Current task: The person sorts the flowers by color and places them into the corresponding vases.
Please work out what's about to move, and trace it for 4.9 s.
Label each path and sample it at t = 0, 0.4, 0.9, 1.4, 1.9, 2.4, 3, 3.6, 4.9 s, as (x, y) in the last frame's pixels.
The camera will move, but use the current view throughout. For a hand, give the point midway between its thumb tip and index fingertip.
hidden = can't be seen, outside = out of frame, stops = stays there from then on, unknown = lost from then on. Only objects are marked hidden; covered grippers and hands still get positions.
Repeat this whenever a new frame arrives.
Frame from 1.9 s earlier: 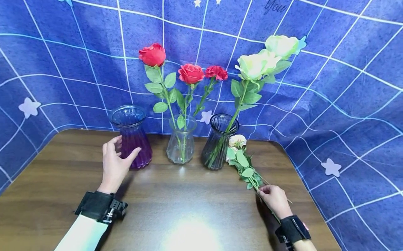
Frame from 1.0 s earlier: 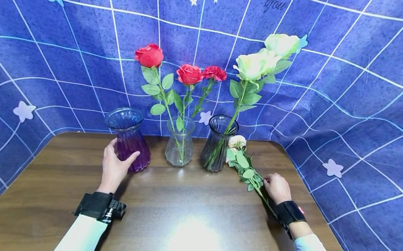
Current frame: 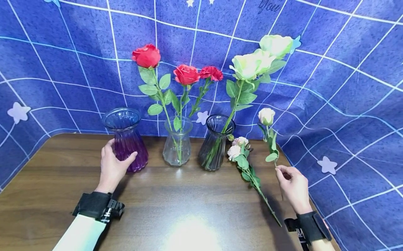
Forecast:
single cream rose: (271, 143) (266, 135) (200, 110) (142, 65) (112, 46) (121, 61) (120, 77) (121, 86) (120, 113)
right hand: (272, 170) (259, 164) (204, 144) (152, 107) (117, 84) (116, 95) (118, 108) (122, 116) (130, 116)

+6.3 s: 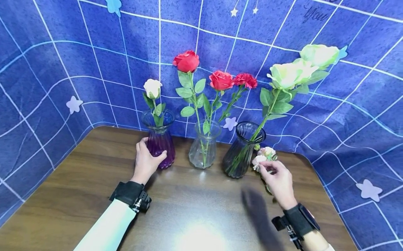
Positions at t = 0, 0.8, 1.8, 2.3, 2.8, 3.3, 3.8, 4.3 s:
pale pink multi-bloom flower stem: (266, 174) (274, 183) (275, 180) (303, 165) (318, 150) (293, 127) (235, 84) (194, 48)
right hand: (256, 165) (279, 200) (280, 200) (294, 193) (296, 183) (269, 168) (215, 130) (180, 89)

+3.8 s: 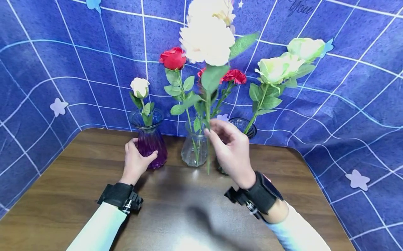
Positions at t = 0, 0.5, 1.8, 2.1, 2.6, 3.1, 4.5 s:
pale pink multi-bloom flower stem: (210, 78) (173, 43) (162, 58) (162, 65) (160, 83) (164, 93) (157, 111)
right hand: (203, 127) (166, 86) (152, 90) (151, 94) (151, 105) (151, 110) (156, 123)

